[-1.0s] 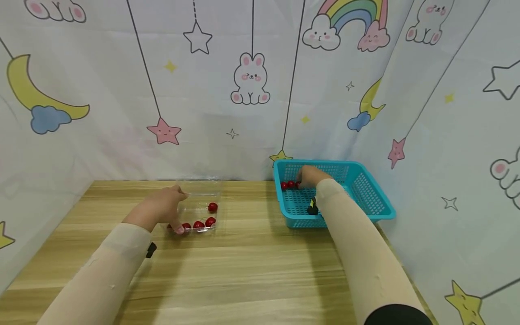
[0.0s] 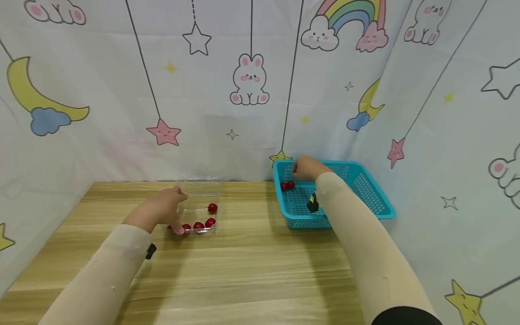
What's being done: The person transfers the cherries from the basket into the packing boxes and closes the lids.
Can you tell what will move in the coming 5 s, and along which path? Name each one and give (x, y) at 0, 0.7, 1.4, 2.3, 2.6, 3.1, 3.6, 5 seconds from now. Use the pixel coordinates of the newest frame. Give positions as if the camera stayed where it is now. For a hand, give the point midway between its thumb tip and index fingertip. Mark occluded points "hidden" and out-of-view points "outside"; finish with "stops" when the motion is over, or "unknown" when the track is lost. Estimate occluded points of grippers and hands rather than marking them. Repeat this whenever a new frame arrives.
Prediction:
red cherry: (295, 170) (249, 173) (207, 206) (194, 214) stops
red cherry: (290, 185) (290, 185) (290, 185) (290, 185) (290, 185) (290, 185) (291, 185) (289, 171)
right hand: (288, 175) (242, 177) (203, 207) (224, 192) (248, 176) (276, 173) (282, 180) (281, 171)

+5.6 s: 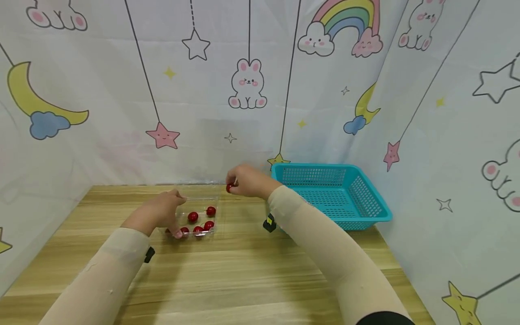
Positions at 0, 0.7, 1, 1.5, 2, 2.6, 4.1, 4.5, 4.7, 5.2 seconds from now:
red cherry: (230, 188) (198, 212) (197, 219) stops
red cherry: (282, 189) (282, 189) (282, 189) (282, 189) (282, 189) (282, 189) (287, 171) (264, 163) (244, 172) (208, 203)
right hand: (225, 189) (193, 215) (194, 215) (219, 192) (262, 172) (275, 183) (283, 170) (256, 165) (239, 174) (205, 204)

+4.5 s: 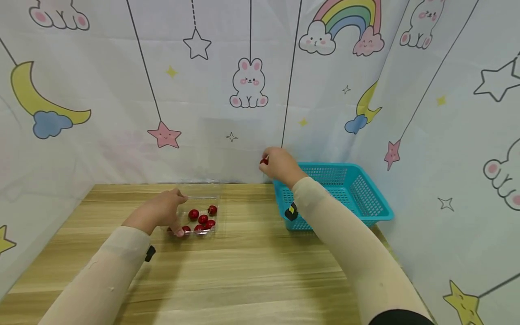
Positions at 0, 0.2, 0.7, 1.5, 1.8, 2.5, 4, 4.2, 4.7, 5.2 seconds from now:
red cherry: (265, 162) (246, 171) (209, 202) (210, 218) stops
left hand: (185, 216) (184, 216) (184, 216) (185, 213) (177, 197) (167, 200) (158, 175) (162, 182) (164, 199) (160, 212)
right hand: (257, 164) (240, 173) (206, 203) (216, 193) (216, 194) (216, 196) stops

